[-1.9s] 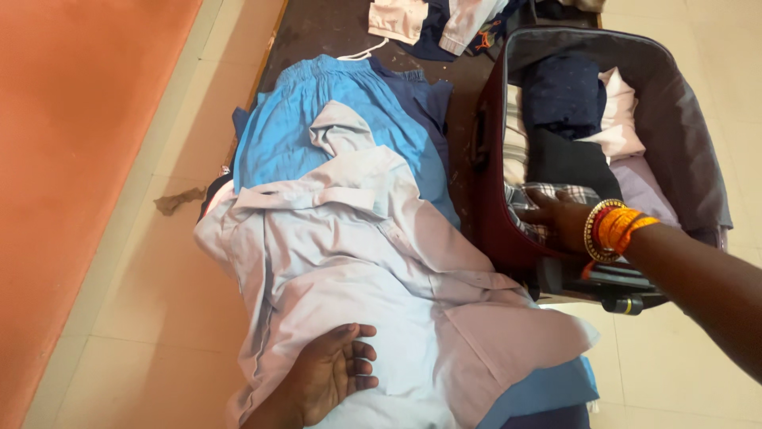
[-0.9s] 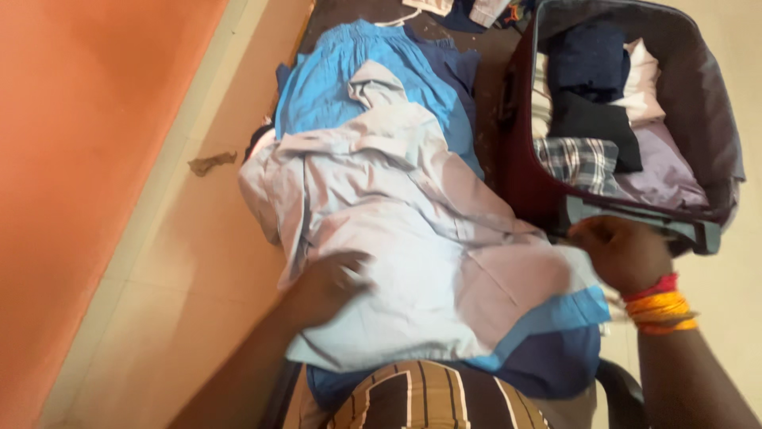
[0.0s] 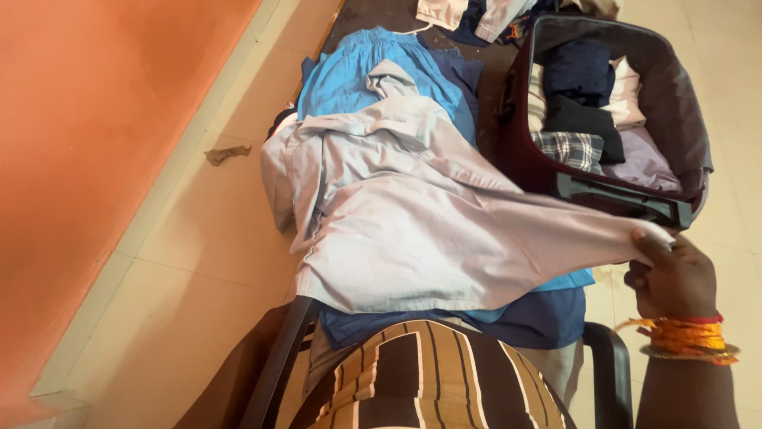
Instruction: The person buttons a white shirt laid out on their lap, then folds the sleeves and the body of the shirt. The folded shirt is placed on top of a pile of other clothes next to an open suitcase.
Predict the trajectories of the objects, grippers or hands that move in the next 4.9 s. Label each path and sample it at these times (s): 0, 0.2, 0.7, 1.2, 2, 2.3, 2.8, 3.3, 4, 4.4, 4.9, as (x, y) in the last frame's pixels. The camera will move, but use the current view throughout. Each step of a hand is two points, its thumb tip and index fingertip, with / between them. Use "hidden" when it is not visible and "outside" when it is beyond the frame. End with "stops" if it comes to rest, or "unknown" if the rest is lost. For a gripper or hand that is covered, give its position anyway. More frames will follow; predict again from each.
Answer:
white button-up shirt: (399, 214) (398, 207) (401, 195) (418, 19) (472, 202) (469, 204) (471, 199) (462, 194) (463, 184) (453, 188) (454, 190)
left hand: (300, 302)/(312, 313) (297, 311)/(308, 318) (202, 212)/(212, 213) outside (232, 238)/(220, 203) (325, 245)/(325, 228) (403, 274)/(398, 272) (411, 242)/(404, 241) (456, 242)/(455, 240) (452, 255)/(450, 251) (455, 252)/(454, 250)
right hand: (642, 232)/(636, 231) (617, 264)/(626, 252) (649, 211)/(648, 205) (627, 198)/(628, 189) (704, 326)/(710, 301) (639, 336)/(637, 310) (592, 273)/(598, 288) (569, 268)/(576, 269) (493, 247)/(489, 240) (473, 254)/(471, 252) (465, 261)/(462, 255)

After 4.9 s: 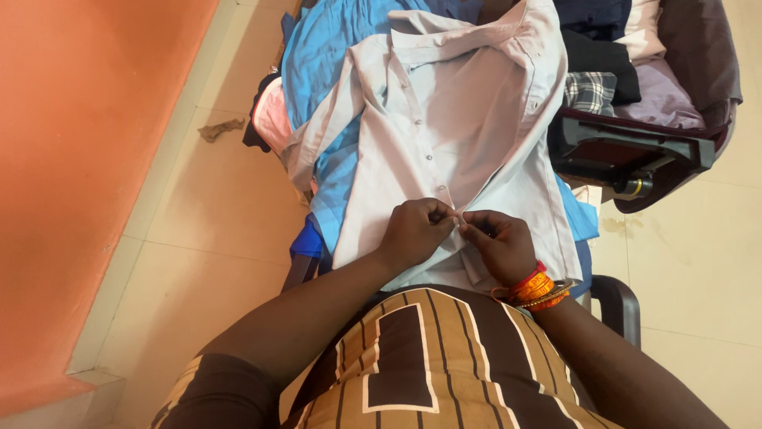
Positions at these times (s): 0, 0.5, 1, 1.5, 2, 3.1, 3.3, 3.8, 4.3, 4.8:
left hand: (453, 220)/(452, 218) (453, 223)/(454, 218) (450, 227)/(448, 216) (455, 232)/(450, 213) (449, 232)/(441, 208) (445, 233)/(441, 210) (447, 233)/(443, 209) (451, 235)/(443, 209) (451, 230)/(443, 204) (448, 229)/(447, 217)
right hand: (465, 228)/(461, 222) (478, 219)/(465, 220) (461, 237)/(461, 231) (456, 241)/(460, 230) (456, 233)/(454, 229) (455, 237)/(454, 230) (455, 238)/(455, 233) (459, 237)/(460, 238) (464, 230)/(458, 236) (463, 228)/(459, 234)

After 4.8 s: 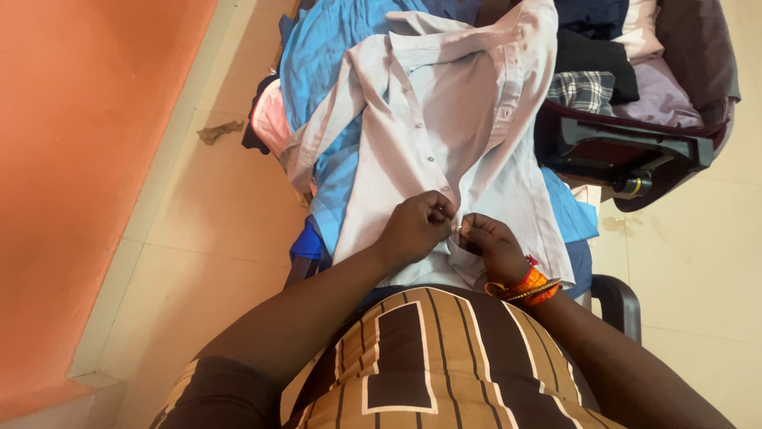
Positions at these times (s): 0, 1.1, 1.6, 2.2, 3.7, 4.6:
left hand: (451, 229)/(450, 217) (437, 214)/(431, 205) (437, 212)/(428, 200) (437, 191)/(437, 194) (444, 195)/(440, 199) (447, 201)/(436, 208)
right hand: (466, 228)/(461, 234) (449, 215)/(460, 229) (454, 212)/(450, 209) (452, 201)/(446, 200) (450, 206)/(453, 197) (447, 204)/(452, 196)

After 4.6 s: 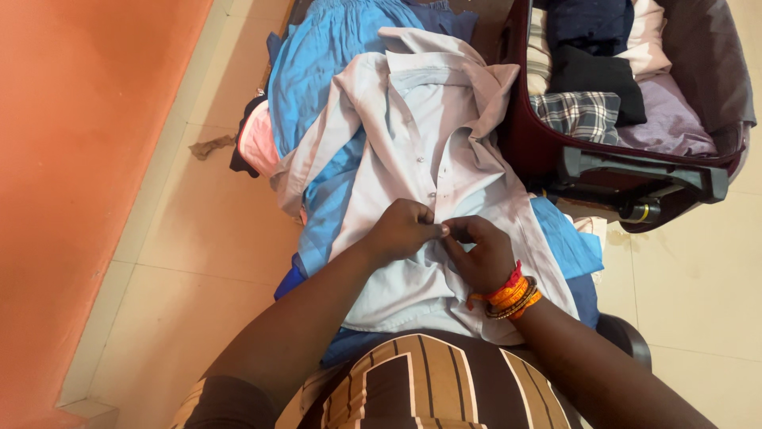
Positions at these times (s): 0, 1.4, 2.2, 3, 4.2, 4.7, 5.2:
left hand: (443, 232)/(431, 238) (447, 227)/(441, 237) (436, 249)/(428, 248) (432, 215)/(426, 209) (440, 202)/(438, 200) (436, 203)/(432, 205) (434, 196)/(433, 204)
right hand: (443, 237)/(449, 227) (457, 229)/(454, 229) (437, 225)/(443, 220) (447, 214)/(443, 212) (458, 201)/(447, 199) (447, 208)/(446, 200) (443, 207)/(444, 197)

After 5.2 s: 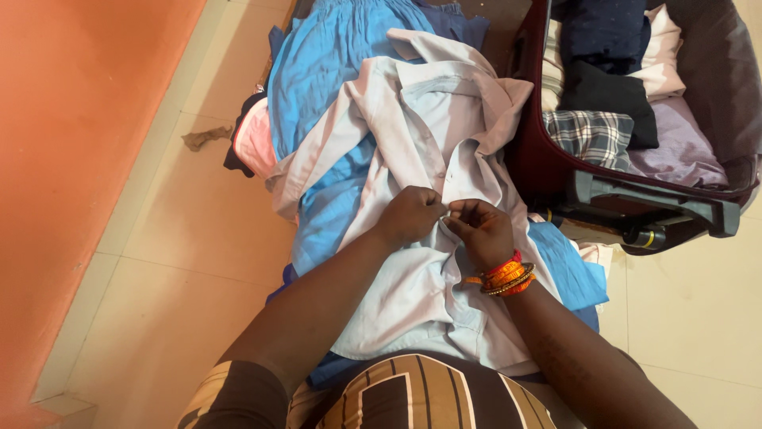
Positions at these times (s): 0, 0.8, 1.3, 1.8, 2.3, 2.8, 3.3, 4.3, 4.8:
white button-up shirt: (441, 193) (445, 192) (437, 218) (434, 214) (435, 210) (434, 209) stops
left hand: (442, 210)/(439, 217) (449, 210)/(444, 208) (439, 204)/(434, 195) (428, 193)/(425, 186) (434, 178)/(435, 175) stops
right hand: (450, 221)/(451, 210) (458, 213)/(455, 205) (453, 181)/(454, 186) (446, 191)/(444, 192) (448, 182)/(447, 182) (452, 177)/(449, 177) (446, 183)/(446, 178) (440, 180)/(442, 174) (437, 178)/(444, 169)

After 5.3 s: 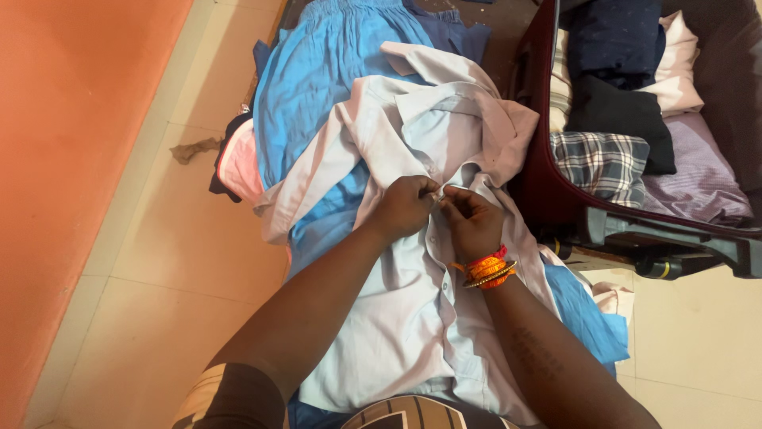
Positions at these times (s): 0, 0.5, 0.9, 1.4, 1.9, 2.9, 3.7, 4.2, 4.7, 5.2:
left hand: (435, 197)/(437, 193) (426, 202)/(433, 198) (434, 199)/(433, 197) (430, 197)/(434, 200) (432, 196)/(433, 202) (426, 199)/(423, 191) (428, 185)/(430, 181) stops
right hand: (444, 203)/(446, 192) (445, 202)/(443, 198) (448, 201)/(447, 198) (438, 204)/(439, 197) (439, 204)/(440, 200) (445, 193)/(459, 174) (441, 195)/(452, 174) (446, 187)/(449, 172) (434, 193)/(447, 169) (431, 190)/(444, 170)

